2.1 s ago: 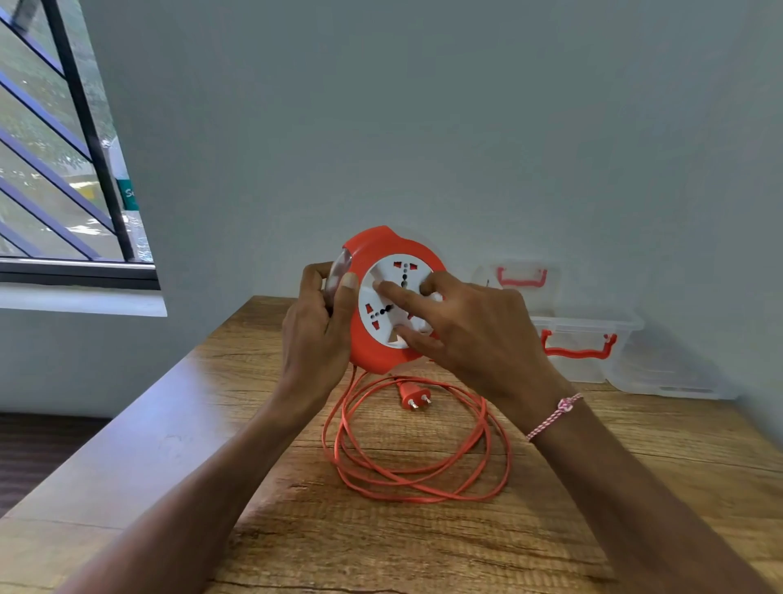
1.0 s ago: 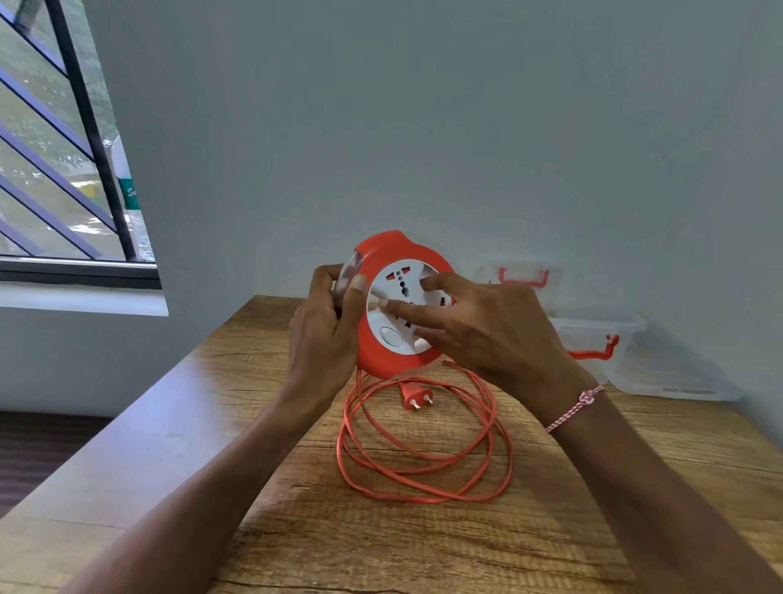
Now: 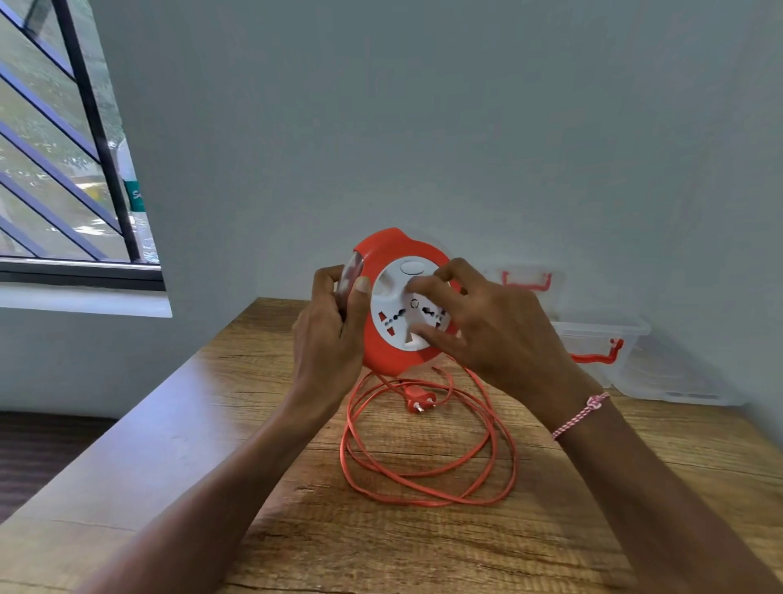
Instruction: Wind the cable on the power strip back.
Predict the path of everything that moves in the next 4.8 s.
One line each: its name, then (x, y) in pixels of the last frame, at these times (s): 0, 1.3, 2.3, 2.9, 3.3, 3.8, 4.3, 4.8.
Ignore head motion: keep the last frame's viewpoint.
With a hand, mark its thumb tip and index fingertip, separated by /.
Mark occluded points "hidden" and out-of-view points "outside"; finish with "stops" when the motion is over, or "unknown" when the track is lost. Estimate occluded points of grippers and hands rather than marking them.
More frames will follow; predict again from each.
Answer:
orange and white power strip reel with cable: (406, 301) (401, 303) (405, 307) (414, 312) (420, 318) (411, 313) (419, 319) (404, 309)
left hand: (362, 276)/(356, 282) (359, 274)/(355, 278) (365, 276)/(362, 286) (371, 280)/(368, 286) (382, 287)/(372, 286) (369, 280)/(362, 284) (379, 286)/(372, 296) (362, 278)/(357, 287)
right hand: (412, 323)/(416, 285) (410, 333)/(395, 286) (411, 334)/(395, 284) (402, 338)/(418, 284) (403, 311)/(448, 299) (428, 340)/(396, 295) (395, 317)/(439, 291) (416, 331)/(396, 292)

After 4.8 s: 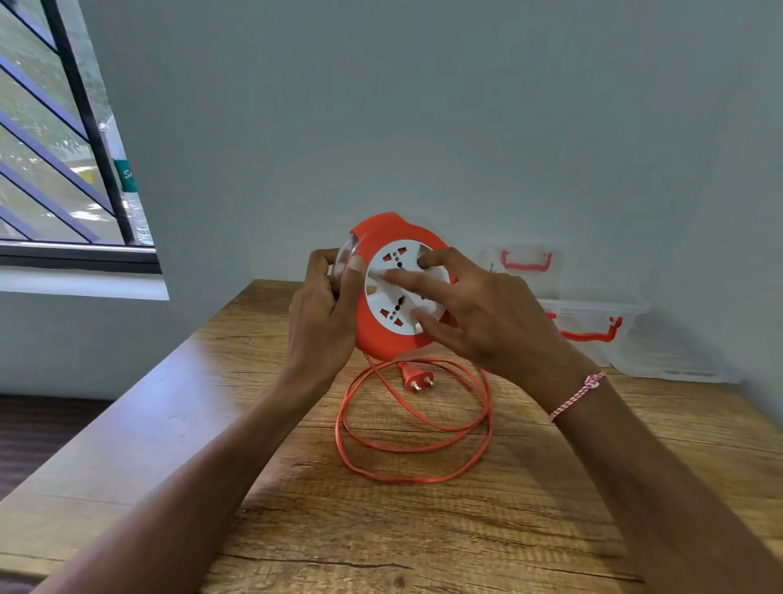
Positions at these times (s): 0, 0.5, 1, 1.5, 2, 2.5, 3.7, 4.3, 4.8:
orange and white power strip reel with cable: (400, 287) (415, 295) (404, 285) (408, 292) (417, 291) (400, 285) (403, 285) (414, 294) (408, 289)
right hand: (412, 309)/(392, 269) (390, 306)/(427, 260) (409, 304)/(405, 262) (425, 321)/(397, 281) (388, 292)/(436, 261) (417, 320)/(384, 274) (414, 311)/(400, 268) (394, 312)/(422, 263) (406, 302)/(422, 260)

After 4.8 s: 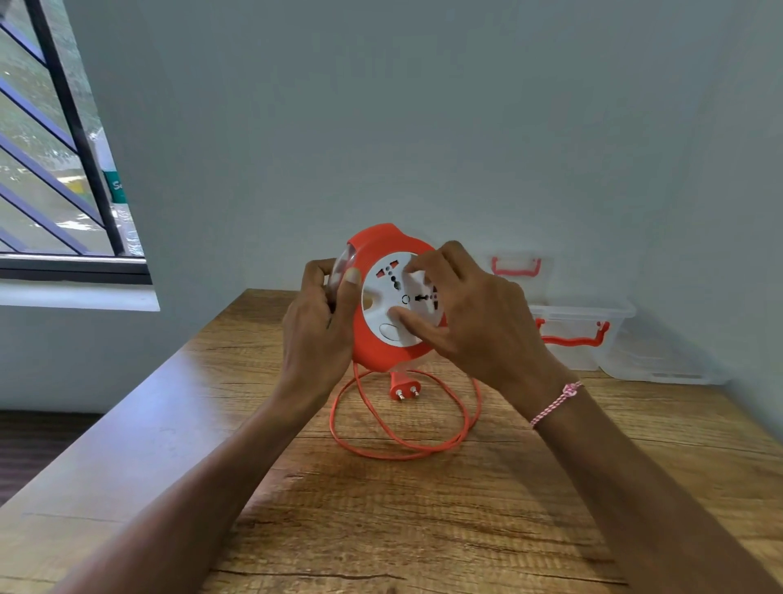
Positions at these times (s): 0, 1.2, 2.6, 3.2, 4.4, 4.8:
right hand: (396, 311)/(411, 269) (390, 310)/(404, 268) (393, 310)/(399, 270) (414, 329)/(387, 288) (425, 329)/(389, 286) (414, 326)/(390, 286)

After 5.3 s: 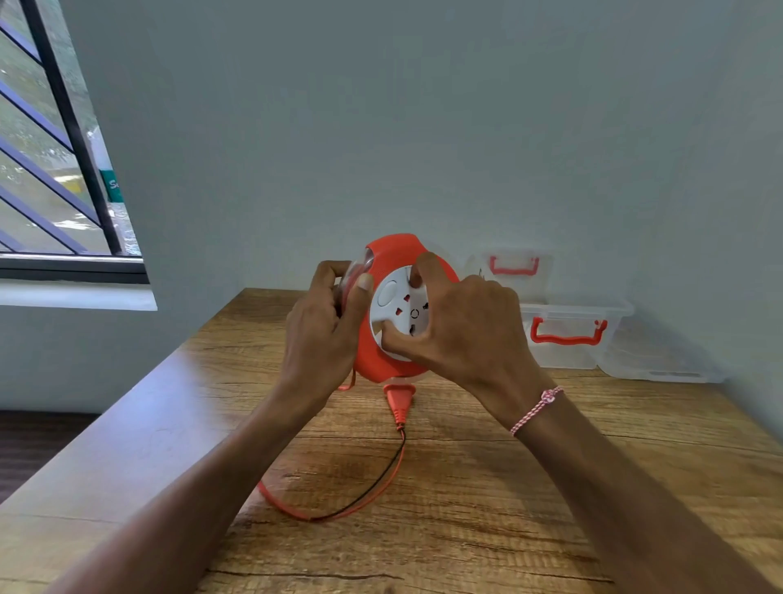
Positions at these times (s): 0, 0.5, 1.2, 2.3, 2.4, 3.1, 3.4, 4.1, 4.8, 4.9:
orange and white power strip reel with cable: (406, 309) (394, 296) (397, 299) (360, 267) (363, 261) (356, 261) (361, 266) (384, 285) (405, 282) (406, 288)
left hand: (364, 272)/(358, 277) (346, 263)/(344, 268) (351, 263)/(345, 261) (308, 253)/(315, 269) (313, 255)/(316, 267) (327, 257)/(316, 268) (333, 261)/(322, 272) (344, 257)/(341, 243) (364, 261)/(358, 260) (366, 267)/(357, 261)
right hand: (377, 321)/(419, 272) (399, 320)/(388, 277) (409, 331)/(392, 294) (373, 343)/(391, 271) (363, 345)/(385, 276) (380, 331)/(390, 319) (379, 333)/(401, 313) (411, 320)/(384, 266) (385, 301)/(415, 250) (378, 304)/(415, 256)

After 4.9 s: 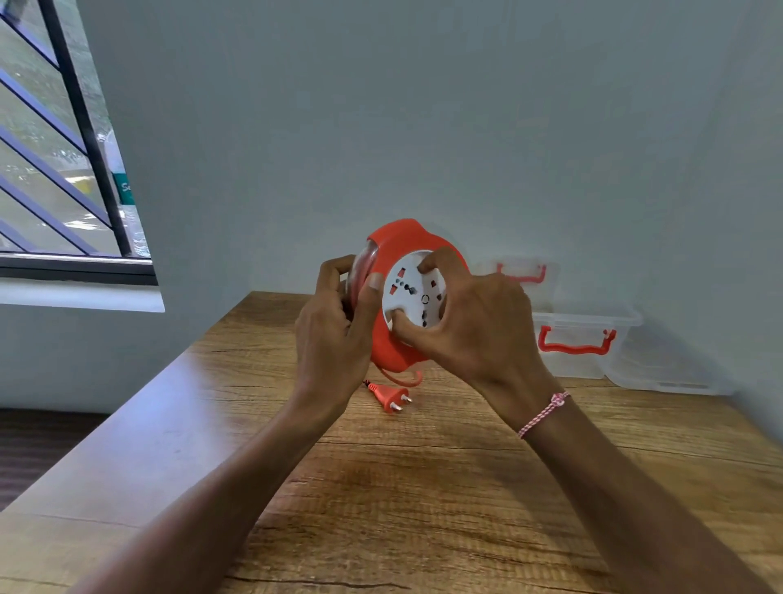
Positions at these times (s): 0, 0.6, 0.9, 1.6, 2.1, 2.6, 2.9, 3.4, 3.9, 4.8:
orange and white power strip reel with cable: (416, 295) (400, 302) (404, 307) (414, 297) (407, 308) (414, 305) (400, 299) (411, 306) (405, 302) (377, 280)
left hand: (377, 274)/(367, 267) (362, 265)/(363, 260) (365, 266)/(382, 260) (372, 268)/(374, 259) (363, 272)/(373, 269) (372, 273)/(375, 271) (353, 269)/(357, 268) (368, 270)/(374, 266) (358, 269)/(365, 269) (315, 264)/(338, 268)
right hand: (388, 311)/(424, 263) (436, 338)/(392, 286) (433, 343)/(397, 296) (394, 290)/(435, 262) (424, 334)/(394, 291) (392, 299)/(432, 271) (423, 330)/(396, 286) (406, 333)/(406, 276) (391, 325)/(400, 263) (398, 296)/(381, 309)

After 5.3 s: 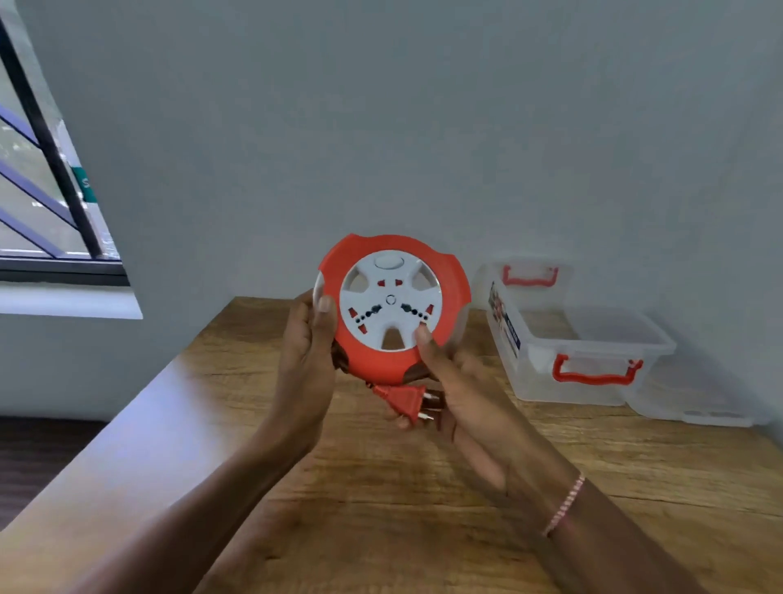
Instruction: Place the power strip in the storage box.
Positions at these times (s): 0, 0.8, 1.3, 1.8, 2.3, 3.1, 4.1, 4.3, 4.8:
orange and white power strip reel with cable: (391, 307) (543, 139) (577, 187) (613, 236) (488, 227) (429, 242) (400, 354) (397, 344) (388, 335)
clear plastic storage box with red handles: (573, 337) (573, 337) (573, 337) (538, 316) (414, 320) (398, 330) (398, 330) (398, 330) (404, 324)
left hand: (324, 303)/(343, 292) (483, 145)/(483, 145) (468, 234)/(474, 247) (483, 284)/(479, 296) (358, 364)/(365, 383) (340, 224)/(349, 239) (342, 345)/(338, 342) (334, 339)/(325, 339) (300, 324)/(316, 349)
right hand: (412, 333)/(399, 338) (564, 152)/(595, 166) (594, 211)/(616, 220) (625, 264)/(647, 261) (505, 248)/(527, 245) (454, 259)/(472, 252) (436, 371)/(462, 350) (441, 354)/(450, 350) (501, 344)/(510, 326)

